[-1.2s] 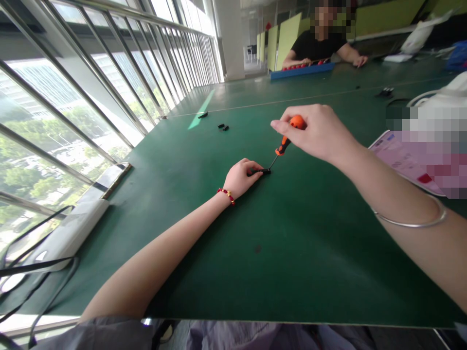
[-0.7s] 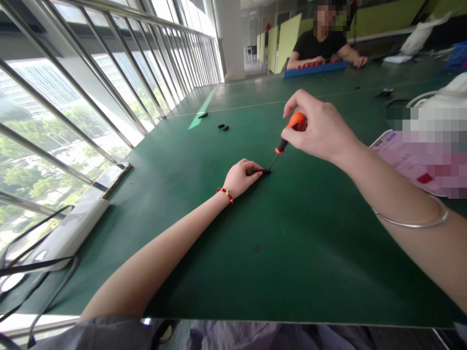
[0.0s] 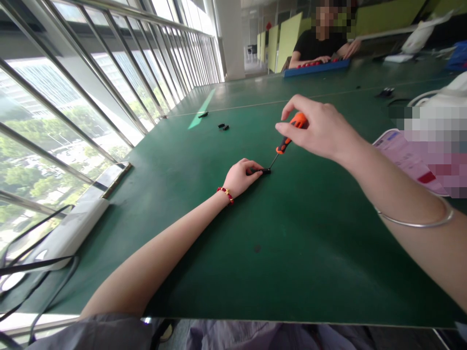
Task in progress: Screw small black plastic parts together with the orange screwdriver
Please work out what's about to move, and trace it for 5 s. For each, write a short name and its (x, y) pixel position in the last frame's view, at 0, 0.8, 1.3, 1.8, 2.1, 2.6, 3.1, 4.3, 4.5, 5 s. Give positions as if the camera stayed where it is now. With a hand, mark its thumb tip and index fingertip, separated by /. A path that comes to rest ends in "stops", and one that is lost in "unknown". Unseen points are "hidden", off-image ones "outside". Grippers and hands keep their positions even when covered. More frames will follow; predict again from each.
right hand: (277, 130)/(285, 128) (281, 130)/(283, 126) (278, 128)/(283, 131) (281, 132)/(281, 123) (279, 131)/(281, 119) (278, 131)/(279, 123) (278, 132)/(283, 124) (278, 127)/(286, 132) (278, 126)/(286, 132) (281, 133)/(283, 124)

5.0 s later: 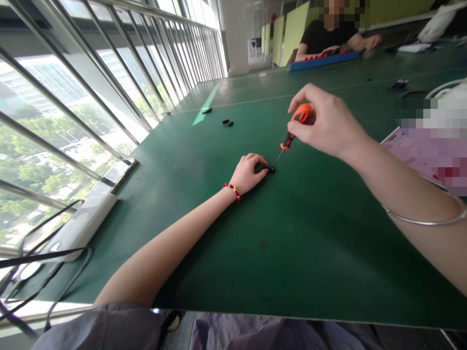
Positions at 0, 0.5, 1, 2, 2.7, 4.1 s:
orange and black screwdriver: (290, 138) (289, 139) (292, 140) (290, 142) (288, 141) (356, 135)
right hand: (289, 127)/(291, 118) (290, 128)/(289, 118) (283, 126)/(291, 125) (276, 136)/(287, 135) (274, 142)/(279, 134) (344, 131)/(344, 136)

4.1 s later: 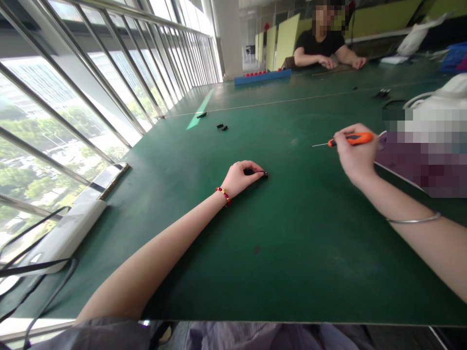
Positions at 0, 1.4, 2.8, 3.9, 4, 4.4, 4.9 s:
orange and black screwdriver: (343, 141) (303, 168) (302, 168) (302, 167) (302, 164) (305, 158) (300, 145)
small black plastic part: (256, 173) (124, 180) (131, 184) (152, 174) (162, 174) (211, 168) (255, 156)
left hand: (264, 174)/(263, 173) (134, 181)/(130, 179) (133, 182)/(129, 181) (158, 176)/(156, 173) (169, 175)/(168, 172) (217, 168)/(219, 168) (259, 158)/(262, 156)
right hand: (332, 138)/(333, 142) (301, 172)/(296, 171) (300, 173)/(296, 171) (297, 170)/(293, 166) (296, 167)/(292, 161) (300, 161)/(297, 156) (294, 145)/(293, 141)

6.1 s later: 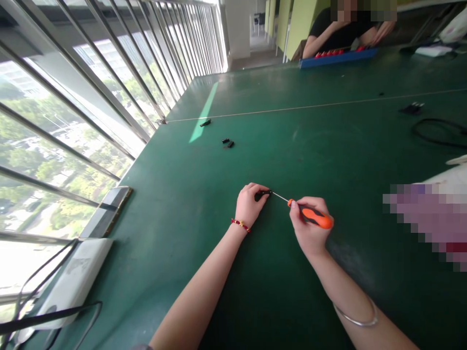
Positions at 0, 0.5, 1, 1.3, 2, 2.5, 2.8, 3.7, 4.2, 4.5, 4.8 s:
orange and black screwdriver: (302, 210) (302, 211) (302, 208) (299, 187) (296, 180) (298, 182) (294, 179) (290, 180) (288, 179) (290, 182) (291, 183)
right hand: (293, 203)/(298, 205) (291, 204)/(297, 206) (294, 201)/(299, 206) (286, 182)/(291, 190) (294, 173)/(300, 170) (301, 168)/(301, 174) (295, 167)/(298, 167) (287, 165)/(289, 169) (288, 171)/(283, 159) (287, 170)/(285, 168) (289, 167)/(287, 169)

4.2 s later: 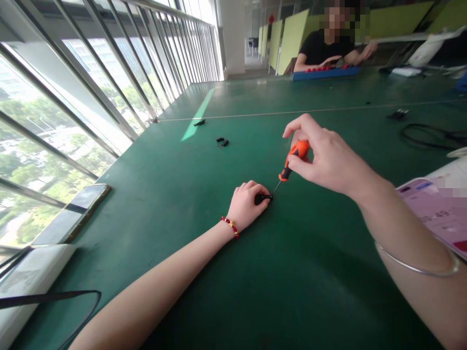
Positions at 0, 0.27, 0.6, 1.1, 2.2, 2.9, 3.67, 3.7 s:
orange and black screwdriver: (288, 168) (291, 171) (291, 173) (291, 173) (291, 174) (292, 180) (291, 175) (291, 175)
right hand: (288, 158)/(282, 146) (287, 157)/(284, 156) (289, 154)/(286, 157) (287, 162)/(282, 149) (285, 169)/(288, 161) (283, 166)/(291, 169) (287, 167)/(286, 161) (285, 168)/(286, 160)

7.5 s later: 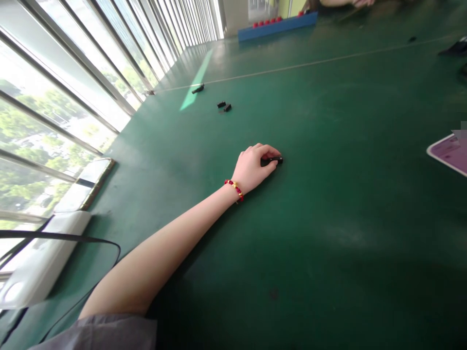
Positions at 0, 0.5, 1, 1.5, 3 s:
orange and black screwdriver: hidden hidden (359, 75) (291, 137) (284, 144)

